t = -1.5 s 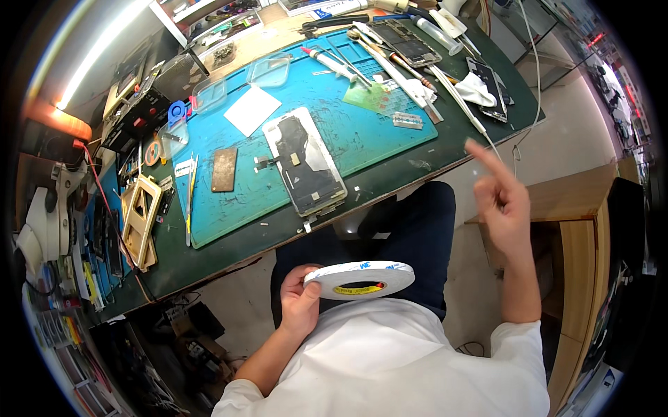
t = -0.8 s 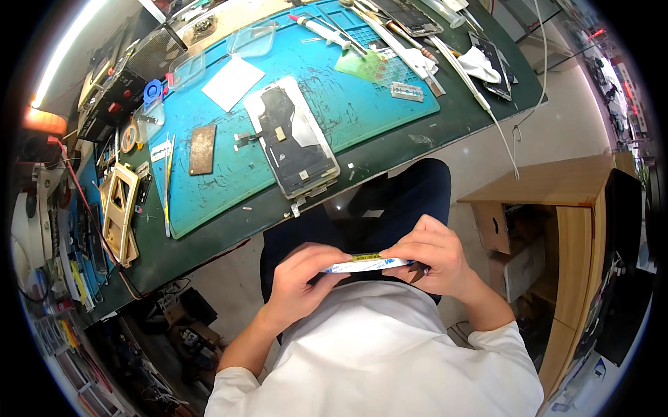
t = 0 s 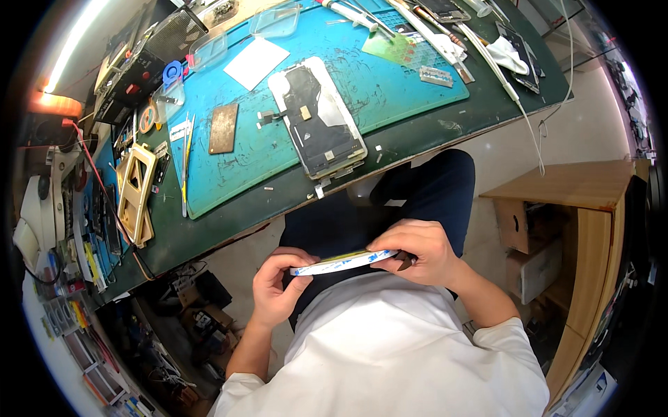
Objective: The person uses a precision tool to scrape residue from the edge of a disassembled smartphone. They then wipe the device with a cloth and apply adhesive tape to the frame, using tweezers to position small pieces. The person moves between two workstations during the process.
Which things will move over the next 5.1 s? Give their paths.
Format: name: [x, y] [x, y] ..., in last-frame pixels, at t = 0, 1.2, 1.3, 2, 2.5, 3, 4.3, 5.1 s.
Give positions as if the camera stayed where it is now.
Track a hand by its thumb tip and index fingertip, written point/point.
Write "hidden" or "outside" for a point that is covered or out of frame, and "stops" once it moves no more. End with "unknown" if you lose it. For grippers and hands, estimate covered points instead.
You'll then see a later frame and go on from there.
white double-sided tape roll: [343, 262] [319, 264] [321, 267] [321, 266] [320, 258] [323, 261] [315, 266] [318, 264]
pink-handled thread snips: [405, 260] [377, 253] [370, 260] [366, 261] [372, 250] [375, 254] [362, 259] [362, 258]
left hand: [315, 275]/[307, 262] [294, 278]/[290, 266] [303, 281]/[301, 268] [292, 275]/[296, 266] [279, 269]/[273, 260] [293, 278]/[284, 266] [293, 281]/[307, 269] [303, 275]/[319, 264]
right hand: [374, 264]/[375, 250] [348, 265]/[349, 250] [341, 270]/[342, 254] [336, 273]/[335, 255] [347, 258]/[344, 244] [351, 263]/[346, 248] [341, 267]/[339, 253] [345, 264]/[339, 250]

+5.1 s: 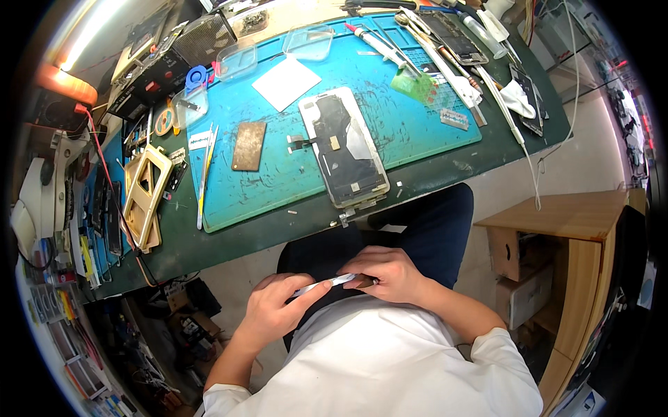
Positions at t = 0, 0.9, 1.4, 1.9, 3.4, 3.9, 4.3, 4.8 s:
white double-sided tape roll: [324, 285] [337, 288] [339, 280] [338, 279] [330, 304] [344, 304] [350, 307] [353, 303]
pink-handled thread snips: [365, 281] [412, 275] [394, 252] [394, 252] [379, 306] [410, 300] [425, 293] [409, 307]
left hand: [308, 294]/[326, 285] [325, 301]/[339, 292] [324, 294]/[336, 286] [324, 294]/[335, 286] [308, 309]/[308, 308] [309, 311]/[308, 315] [314, 315]/[306, 325] [329, 306]/[332, 313]
right hand: [349, 286]/[345, 273] [381, 244]/[381, 232] [393, 224]/[375, 207] [388, 222]/[374, 207] [350, 308]/[348, 292] [368, 306]/[370, 293] [382, 301]/[387, 285] [376, 302]/[379, 291]

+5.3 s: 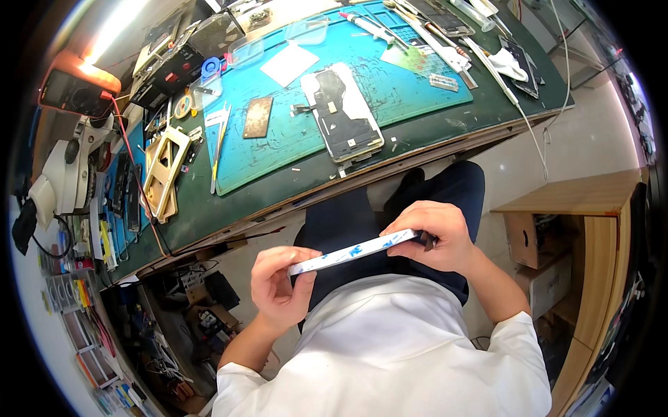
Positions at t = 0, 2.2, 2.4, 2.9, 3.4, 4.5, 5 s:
white double-sided tape roll: [352, 252] [365, 248] [367, 242] [362, 244] [345, 253] [334, 261] [329, 263]
pink-handled thread snips: [426, 240] [420, 254] [434, 248] [418, 253] [390, 256] [352, 229] hidden
left hand: [318, 270]/[300, 258] [342, 255]/[334, 242] [335, 254]/[331, 240] [351, 259]/[344, 242] [334, 265]/[332, 251] [320, 270]/[320, 259] [316, 265]/[312, 254]
right hand: [389, 255]/[390, 234] [382, 257]/[388, 235] [391, 249]/[398, 230] [384, 248]/[386, 232] [364, 257]/[364, 239] [334, 239]/[322, 235] [323, 233]/[305, 233]

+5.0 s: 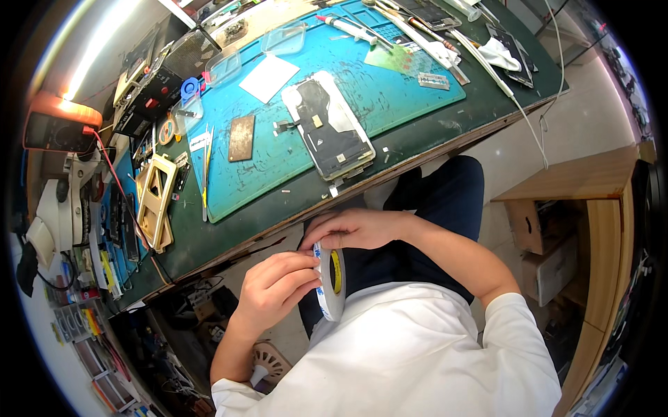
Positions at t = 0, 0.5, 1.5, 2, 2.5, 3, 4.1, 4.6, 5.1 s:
pink-handled thread snips: hidden hidden [329, 268] [326, 270] [326, 270] [377, 255] [448, 79] stops
left hand: [318, 282]/[312, 272] [312, 274]/[308, 267] [313, 273]/[308, 264] [314, 273]/[309, 264] [315, 274]/[310, 263] [310, 268]/[306, 261] [312, 263]/[310, 257] [314, 261]/[313, 253] [321, 259]/[321, 251]
right hand: [321, 248]/[304, 249] [332, 241]/[315, 222] [341, 283]/[345, 266] [340, 276]/[341, 269] [346, 278]/[338, 266] [376, 266]/[371, 237] outside [356, 8]/[359, 0] [216, 136]/[199, 137]

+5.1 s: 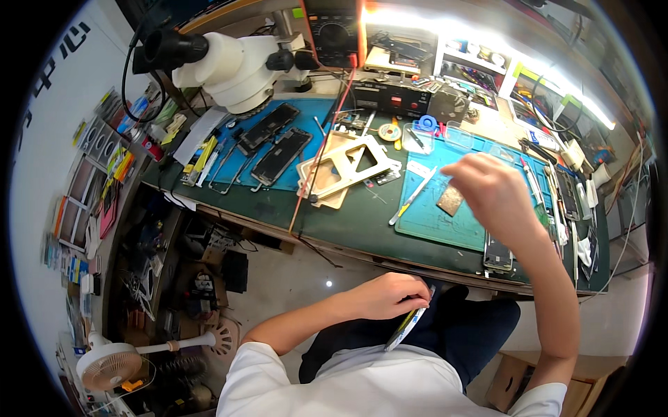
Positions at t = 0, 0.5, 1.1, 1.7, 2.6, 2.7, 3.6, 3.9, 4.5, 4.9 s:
white double-sided tape roll: [409, 321] [407, 317] [410, 317] [413, 315] [412, 315] [412, 315] [412, 315] [412, 315] [393, 309] [346, 243]
metal tweezers with yellow mark: [412, 196] [392, 205] [473, 313] [465, 312] [463, 309] [464, 309] [464, 312] [465, 311] [513, 327] [543, 311]
small white and blue tape piece: hidden hidden hidden hidden hidden hidden hidden hidden [481, 313] [512, 298]
left hand: [421, 306]/[423, 301] [416, 301]/[419, 298] [417, 300]/[420, 300] [418, 302]/[422, 298] [416, 301]/[420, 298] [416, 302]/[421, 298] [417, 304]/[420, 298] [416, 305]/[420, 298] [377, 312]/[380, 295] [319, 189]/[314, 170]
right hand: [457, 186]/[448, 176] [413, 197]/[419, 192] [464, 315]/[461, 304] [452, 313]/[446, 304] [450, 309]/[442, 303] [450, 310]/[442, 303] [451, 312]/[443, 304] [451, 312]/[443, 304] [506, 331]/[502, 323] [534, 315]/[534, 308]

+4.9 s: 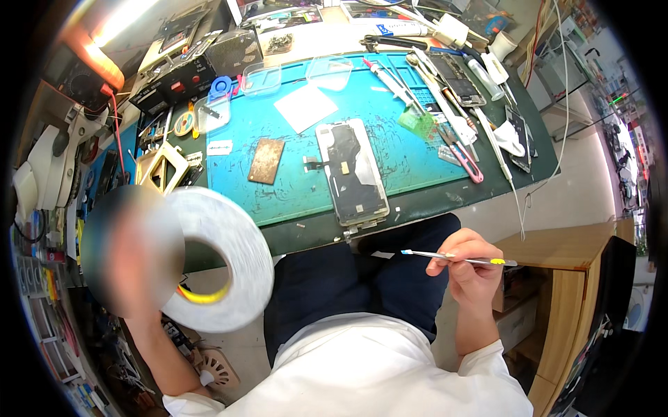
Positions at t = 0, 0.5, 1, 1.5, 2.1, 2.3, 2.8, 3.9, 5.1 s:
white double-sided tape roll: [204, 261] [217, 215] [230, 207] stops
metal tweezers with yellow mark: [462, 259] [434, 231] [439, 220] [439, 221] [432, 224] [432, 225] [431, 226] hidden [436, 221]
small white and blue tape piece: [407, 252] [369, 235] [376, 228] [375, 230] [368, 227] [367, 227] [366, 227] [366, 231] hidden
left hand: [140, 235]/[134, 215] [187, 190]/[165, 168] [194, 200]/[179, 179] [354, 264]/[353, 246] [356, 258]/[346, 234] [356, 256]/[346, 233] [355, 254]/[348, 232] [358, 255]/[353, 231] [358, 258]/[363, 228]
right hand: [451, 264]/[447, 256] [414, 239]/[408, 231] [420, 232]/[414, 225] [418, 232]/[412, 225] [409, 235]/[403, 225] stops

